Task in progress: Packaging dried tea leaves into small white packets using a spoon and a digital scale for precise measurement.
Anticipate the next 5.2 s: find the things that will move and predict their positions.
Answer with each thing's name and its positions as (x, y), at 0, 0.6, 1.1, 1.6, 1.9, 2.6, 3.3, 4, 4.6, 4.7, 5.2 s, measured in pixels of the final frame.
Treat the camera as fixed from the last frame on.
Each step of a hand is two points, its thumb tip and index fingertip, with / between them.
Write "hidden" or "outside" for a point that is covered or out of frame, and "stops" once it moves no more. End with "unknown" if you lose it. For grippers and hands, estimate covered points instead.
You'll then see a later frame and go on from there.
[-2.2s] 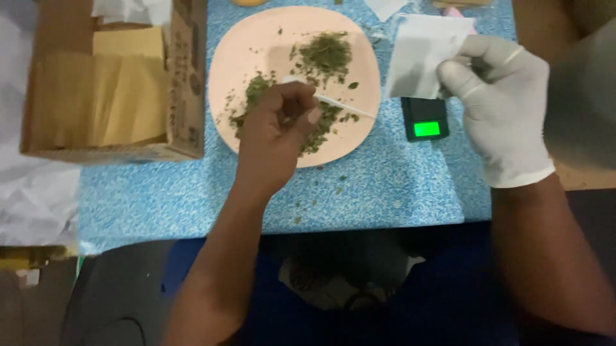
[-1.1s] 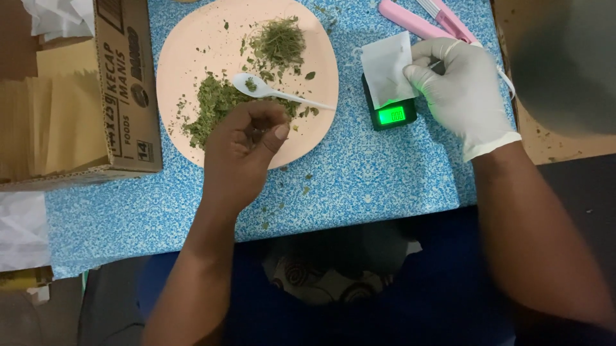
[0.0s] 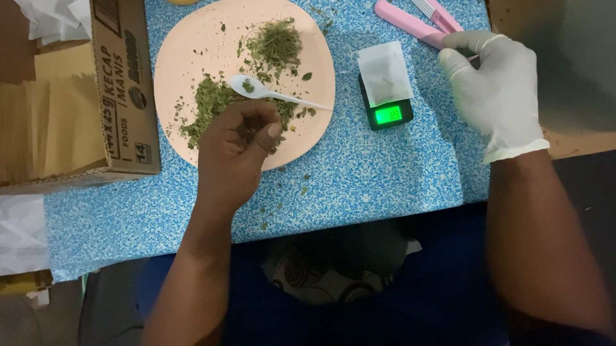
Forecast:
small white drawstring tea bag: (385, 74) (385, 74) (385, 74) (385, 71) (351, 94) (281, 114) (275, 110) (279, 112) (304, 123) (308, 127) (317, 122)
left hand: (276, 126)/(276, 113) (277, 127)/(276, 115) (280, 128)/(279, 114) (276, 126)/(275, 112) (305, 133)/(291, 96) (283, 128)/(279, 111) (277, 123)/(270, 102) (280, 126)/(272, 103) (305, 133)/(302, 112) (308, 137)/(303, 112) (280, 123)/(280, 118)
right hand: (448, 53)/(436, 42) (449, 55)/(435, 43) (426, 55)/(416, 31) (402, 34)/(388, 14) (376, 73)/(372, 35) (401, 45)/(390, 33) (418, 98)/(404, 74) (416, 102)/(400, 82) (338, 125)/(315, 92) (332, 126)/(322, 103) (343, 116)/(333, 96)

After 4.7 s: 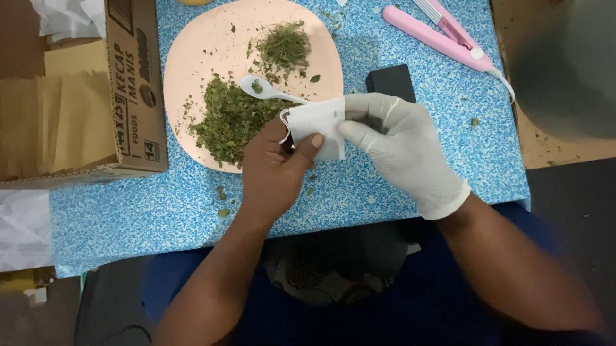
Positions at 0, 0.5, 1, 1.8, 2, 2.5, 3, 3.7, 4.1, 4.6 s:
small white drawstring tea bag: (317, 128) (326, 123) (326, 120) (413, 65) (405, 71) (401, 82) stops
left hand: (316, 138)/(311, 113) (290, 123)/(290, 118) (319, 135)/(317, 116) (318, 147)/(319, 124) (315, 143)/(313, 118) (306, 136)/(306, 115) (295, 129)/(293, 107) stops
right hand: (341, 127)/(332, 104) (351, 118)/(342, 98) (348, 115)/(342, 97) (438, 59)/(421, 47) (426, 64)/(416, 52) (423, 67)/(420, 57) (446, 55)/(432, 46) stops

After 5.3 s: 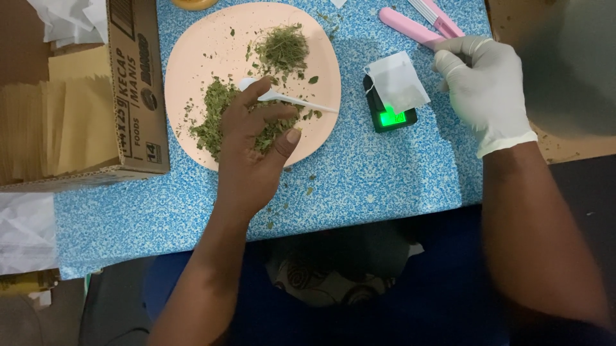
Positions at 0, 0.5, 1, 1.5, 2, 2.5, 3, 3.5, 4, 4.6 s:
small white drawstring tea bag: (398, 83) (398, 83) (398, 83) (398, 83) (398, 83) (400, 82) (400, 62) (389, 72) (389, 82) (389, 82)
right hand: (441, 59)/(429, 50) (441, 58)/(428, 50) (434, 67)/(425, 68) (435, 67)/(425, 69) (425, 73)/(420, 71) (419, 81)/(417, 64) (420, 60)/(417, 69) (412, 72)/(402, 67) (431, 59)/(421, 57) (438, 53)/(426, 50)

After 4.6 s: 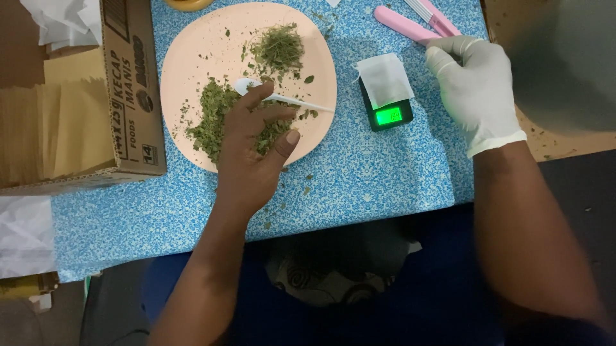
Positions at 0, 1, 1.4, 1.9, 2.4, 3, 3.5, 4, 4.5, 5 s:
small white drawstring tea bag: (385, 81) (385, 81) (385, 81) (383, 79) (361, 76) (284, 113) (278, 116) (276, 117) (274, 116) (279, 116)
left hand: (293, 132)/(293, 111) (295, 132)/(292, 110) (293, 134)/(292, 111) (295, 131)/(293, 111) (300, 129)/(283, 87) (269, 119)/(259, 102) (259, 115)/(251, 101) (258, 116)/(251, 101) (257, 116)/(247, 99) (262, 117)/(252, 97)
right hand: (433, 51)/(421, 47) (430, 51)/(421, 48) (414, 58)/(408, 45) (396, 50)/(393, 41) (383, 65)/(377, 36) (396, 66)/(385, 41) (395, 79)/(384, 59) (399, 86)/(384, 58) (399, 79)/(388, 52) (421, 96)/(405, 75)

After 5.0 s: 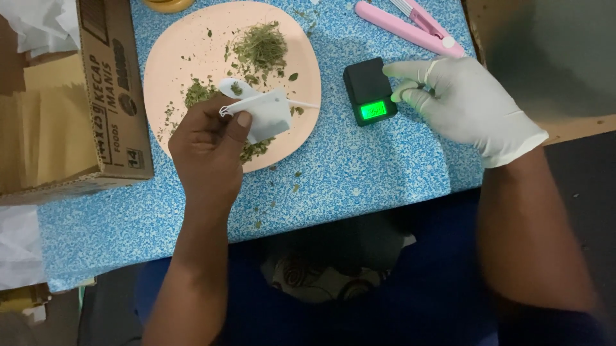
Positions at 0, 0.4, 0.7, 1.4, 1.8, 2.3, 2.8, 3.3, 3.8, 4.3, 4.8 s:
small white drawstring tea bag: (263, 115) (263, 116) (267, 118) (289, 112) (301, 97) (369, 55) (370, 66) (372, 74) stops
left hand: (245, 116)/(234, 97) (246, 117)/(235, 98) (249, 118)/(241, 102) (265, 115)/(250, 99) (282, 125)/(278, 108) (272, 130)/(270, 105) stops
right hand: (403, 89)/(386, 69) (400, 96)/(383, 73) (396, 86)/(381, 64) (315, 119)/(312, 97) (315, 102)/(318, 89) (391, 69)/(378, 64) (393, 75)/(388, 61) (407, 61)/(406, 47) (416, 53)/(409, 39) stops

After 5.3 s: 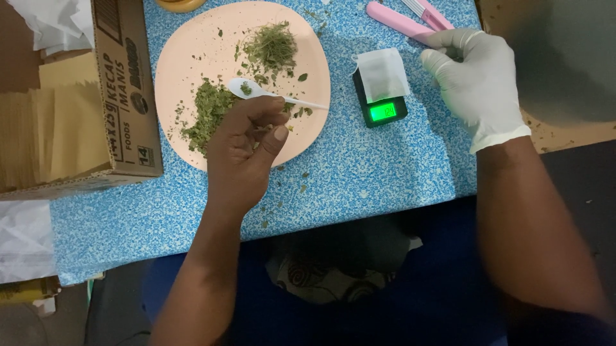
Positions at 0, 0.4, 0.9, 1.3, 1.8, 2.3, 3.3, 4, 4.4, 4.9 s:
small white drawstring tea bag: (383, 75) (383, 75) (383, 75) (383, 75) (381, 73) (360, 63) (172, 101) (180, 109) (182, 110) (186, 110)
white plastic spoon: (273, 98) (273, 98) (273, 98) (273, 98) (273, 98) (273, 98) (274, 97) (283, 81) (287, 88) (287, 89)
left hand: (280, 128)/(278, 105) (281, 128)/(279, 105) (281, 128)/(279, 105) (280, 129)/(279, 105) (282, 128)/(280, 103) (284, 126)/(279, 101) (154, 103)/(151, 99) (159, 105)/(157, 124) (161, 105)/(163, 121) (152, 101)/(171, 108)
right hand: (426, 53)/(422, 42) (425, 54)/(421, 41) (422, 54)/(421, 42) (417, 57)/(415, 41) (396, 52)/(394, 35) (386, 57)/(377, 44) (303, 97)/(304, 96) (313, 83)/(313, 84) (318, 90)/(316, 82) (319, 90)/(315, 81)

